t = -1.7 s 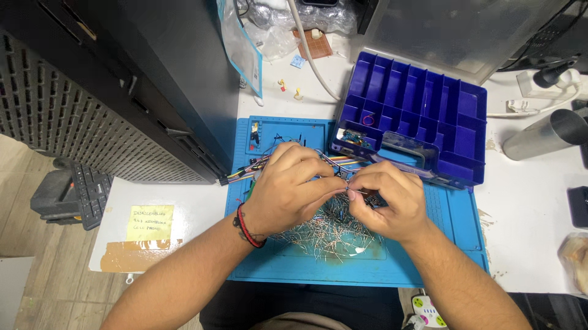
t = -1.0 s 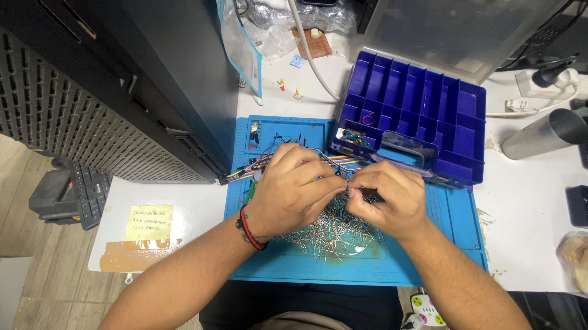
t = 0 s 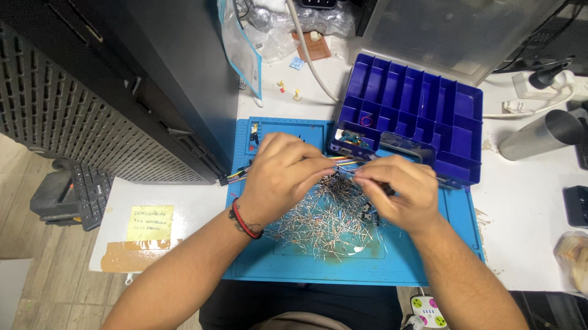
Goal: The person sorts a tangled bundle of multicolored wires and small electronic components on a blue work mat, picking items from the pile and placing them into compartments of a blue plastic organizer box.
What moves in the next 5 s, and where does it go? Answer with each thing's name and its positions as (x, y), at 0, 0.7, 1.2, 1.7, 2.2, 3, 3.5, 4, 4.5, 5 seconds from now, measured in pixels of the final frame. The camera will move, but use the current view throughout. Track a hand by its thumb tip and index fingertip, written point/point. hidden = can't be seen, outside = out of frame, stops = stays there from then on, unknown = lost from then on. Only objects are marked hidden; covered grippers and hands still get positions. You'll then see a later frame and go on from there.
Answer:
thin bare metal wire: (347, 171) (451, 98) hidden hidden hidden hidden hidden hidden hidden hidden
left hand: (330, 167)/(334, 164) (329, 161)/(329, 160) (328, 162)/(329, 162) (332, 184)/(329, 179) (326, 196)/(328, 194) (334, 180)/(334, 177) (335, 182)/(339, 177) (343, 187)/(345, 182) stops
right hand: (359, 172)/(353, 175) (464, 108)/(465, 108) (476, 101)/(523, 64) (401, 140)/(414, 139) (371, 160)/(373, 160) (343, 191)/(348, 178) (342, 184)/(344, 184) (353, 182)/(352, 183) (342, 188)/(348, 188) (344, 186)/(345, 187)

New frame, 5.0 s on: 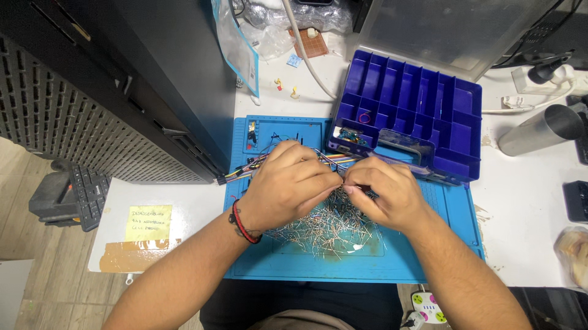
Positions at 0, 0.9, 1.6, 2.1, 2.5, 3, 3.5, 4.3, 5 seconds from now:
left hand: (338, 182)/(340, 182) (339, 183)/(345, 179) (338, 179)/(344, 177) (338, 181)/(341, 179) (337, 179)/(340, 179) (337, 177)/(343, 176) (339, 178)/(344, 172) (336, 174)/(339, 174) (342, 181)/(346, 171)
right hand: (343, 184)/(343, 185) (342, 183)/(346, 184) (346, 176)/(344, 177) (344, 178)/(345, 176) (346, 177)/(345, 176) (346, 175)/(345, 173) (347, 175)/(347, 176) (338, 177)/(342, 178) (344, 175)/(347, 176)

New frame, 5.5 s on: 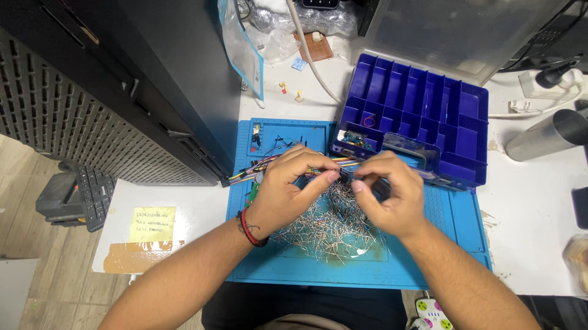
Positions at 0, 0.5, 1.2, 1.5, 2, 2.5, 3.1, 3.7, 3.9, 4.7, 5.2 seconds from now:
right hand: (353, 178)/(356, 173) (350, 174)/(349, 174) (340, 184)/(349, 184) (343, 181)/(350, 183) (345, 179)/(350, 183) (344, 180)/(348, 182) (349, 174)/(351, 175) (345, 180)/(347, 181) (348, 177)/(349, 179) (354, 174)/(354, 177) (353, 175)/(350, 168)

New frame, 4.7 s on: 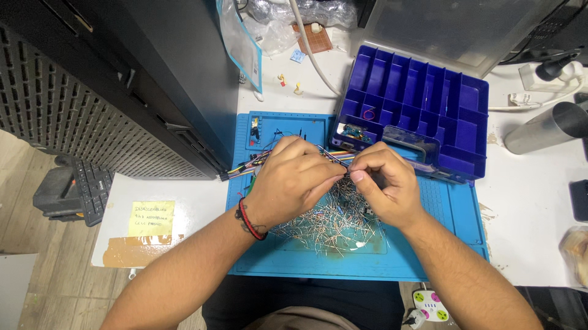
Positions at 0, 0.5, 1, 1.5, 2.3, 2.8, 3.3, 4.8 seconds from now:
thin bare metal wire: (348, 171) (347, 169) (339, 169) (339, 170) (386, 129) (435, 93) hidden (427, 95)
left hand: (340, 175)/(345, 170) (339, 173)/(342, 168) (337, 172)/(342, 163) (339, 174)/(342, 166) (322, 152)/(328, 145) (324, 154)/(331, 152) (322, 153)/(326, 154) (334, 170)/(344, 156)
right hand: (353, 167)/(354, 170) (352, 169)/(349, 162) (333, 186)/(344, 147) (334, 185)/(343, 150) (373, 145)/(400, 106) (422, 110)/(449, 72) (437, 101)/(484, 57) (337, 175)/(335, 171)

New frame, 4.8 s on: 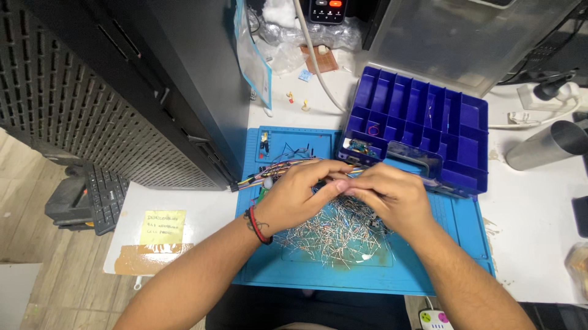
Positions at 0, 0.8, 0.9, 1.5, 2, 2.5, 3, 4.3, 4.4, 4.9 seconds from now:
left hand: (343, 182)/(352, 169) (339, 178)/(342, 172) (340, 178)/(344, 173) (343, 181)/(346, 178) (342, 182)/(341, 182) (346, 185)/(346, 183) (345, 185)/(350, 179) (341, 180)/(346, 176) (341, 180)/(345, 176) (348, 189)/(348, 183)
right hand: (345, 188)/(343, 184) (348, 183)/(355, 180) (347, 183)/(355, 178) (346, 183)/(349, 180) (345, 189)/(351, 185) (350, 185)/(355, 185) (352, 186)/(358, 188) (360, 192)/(369, 198) (365, 193)/(377, 195) (356, 188)/(362, 192)

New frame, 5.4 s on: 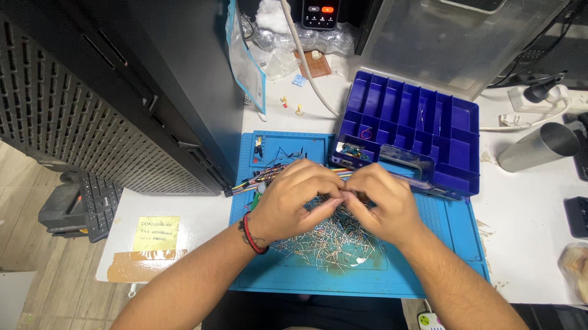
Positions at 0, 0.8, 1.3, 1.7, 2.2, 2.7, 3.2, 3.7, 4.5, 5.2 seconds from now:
left hand: (342, 199)/(342, 196) (340, 191)/(345, 187) (340, 190)/(342, 186) (341, 191)/(345, 187) (343, 192)/(345, 186) (342, 192)/(344, 187) (340, 195)/(343, 191) (337, 193)/(340, 189) (337, 190)/(341, 183) (339, 192)/(343, 184)
right hand: (343, 187)/(342, 189) (345, 189)/(348, 190) (342, 195)/(348, 195) (343, 195)/(349, 197) (349, 193)/(351, 193) (350, 188)/(348, 188) (351, 184)/(344, 186) (343, 197)/(350, 162) (333, 201)/(343, 165) (333, 204)/(341, 168)

